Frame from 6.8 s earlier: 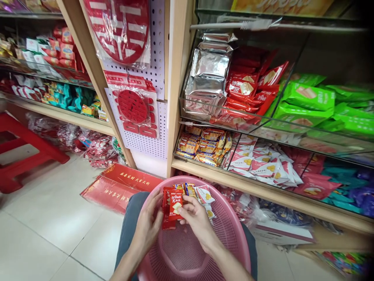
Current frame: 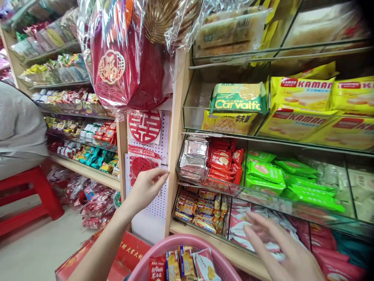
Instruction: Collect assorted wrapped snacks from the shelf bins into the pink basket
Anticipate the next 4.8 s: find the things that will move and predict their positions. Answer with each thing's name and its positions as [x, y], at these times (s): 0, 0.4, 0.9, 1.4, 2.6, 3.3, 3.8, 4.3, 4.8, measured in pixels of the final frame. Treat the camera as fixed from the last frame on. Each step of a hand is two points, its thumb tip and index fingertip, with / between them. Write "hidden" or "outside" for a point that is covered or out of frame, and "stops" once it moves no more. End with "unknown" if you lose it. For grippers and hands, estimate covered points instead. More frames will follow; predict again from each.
left hand: [169, 176]/[172, 175] [191, 170]/[193, 160] [193, 170]/[191, 161] [192, 166]/[190, 160] [192, 162]/[198, 148] [183, 176]/[189, 167] [184, 181]/[192, 173] stops
right hand: [250, 235]/[246, 217] [208, 149]/[211, 147] [202, 149]/[207, 150] [201, 148]/[206, 150] [201, 164]/[198, 156] [213, 137]/[212, 142] [209, 135]/[210, 140] [208, 138]/[208, 139] [211, 135]/[210, 138]

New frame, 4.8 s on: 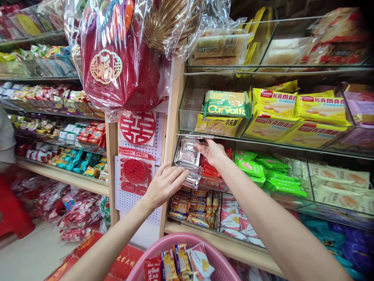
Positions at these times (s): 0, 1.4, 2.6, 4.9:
stack of silver foil packets: hidden [190, 155] [188, 152] outside
left hand: [182, 181]/[189, 173] [180, 175]/[187, 167] [177, 174]/[185, 167] outside
right hand: [203, 137]/[202, 139] [199, 145]/[201, 145] [190, 143]/[194, 143] unknown

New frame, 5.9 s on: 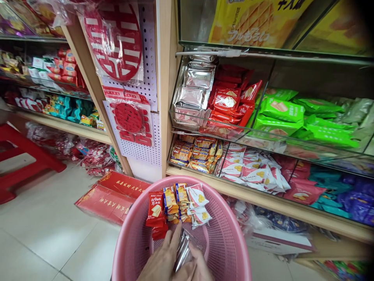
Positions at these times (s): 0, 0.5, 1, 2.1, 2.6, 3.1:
stack of silver foil packets: [183, 251] [188, 258] [160, 268] [153, 265] stops
left hand: [187, 265]/[180, 224] [170, 273]/[169, 234] [127, 226]/[125, 211] [135, 232]/[136, 217] stops

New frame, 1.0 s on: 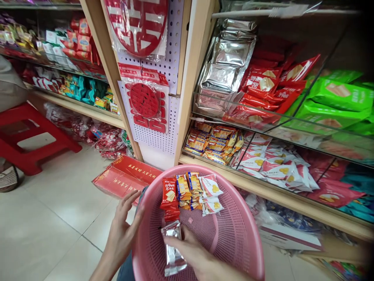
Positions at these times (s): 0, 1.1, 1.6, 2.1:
stack of silver foil packets: [174, 247] [166, 243] stops
left hand: [143, 207]/[141, 193] [151, 213]/[152, 200] stops
right hand: [168, 239]/[170, 230] [164, 242]/[167, 230] [163, 254]/[175, 229] [162, 252]/[167, 229]

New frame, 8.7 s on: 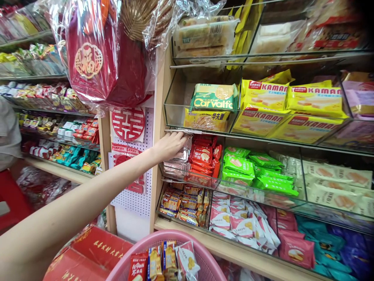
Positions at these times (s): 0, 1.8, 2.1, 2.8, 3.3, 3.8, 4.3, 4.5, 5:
left hand: [182, 153]/[185, 141] [180, 153]/[185, 149] [181, 153]/[188, 149] [178, 267]/[183, 233] outside/[190, 270] outside outside/[126, 266] outside/[97, 275] outside

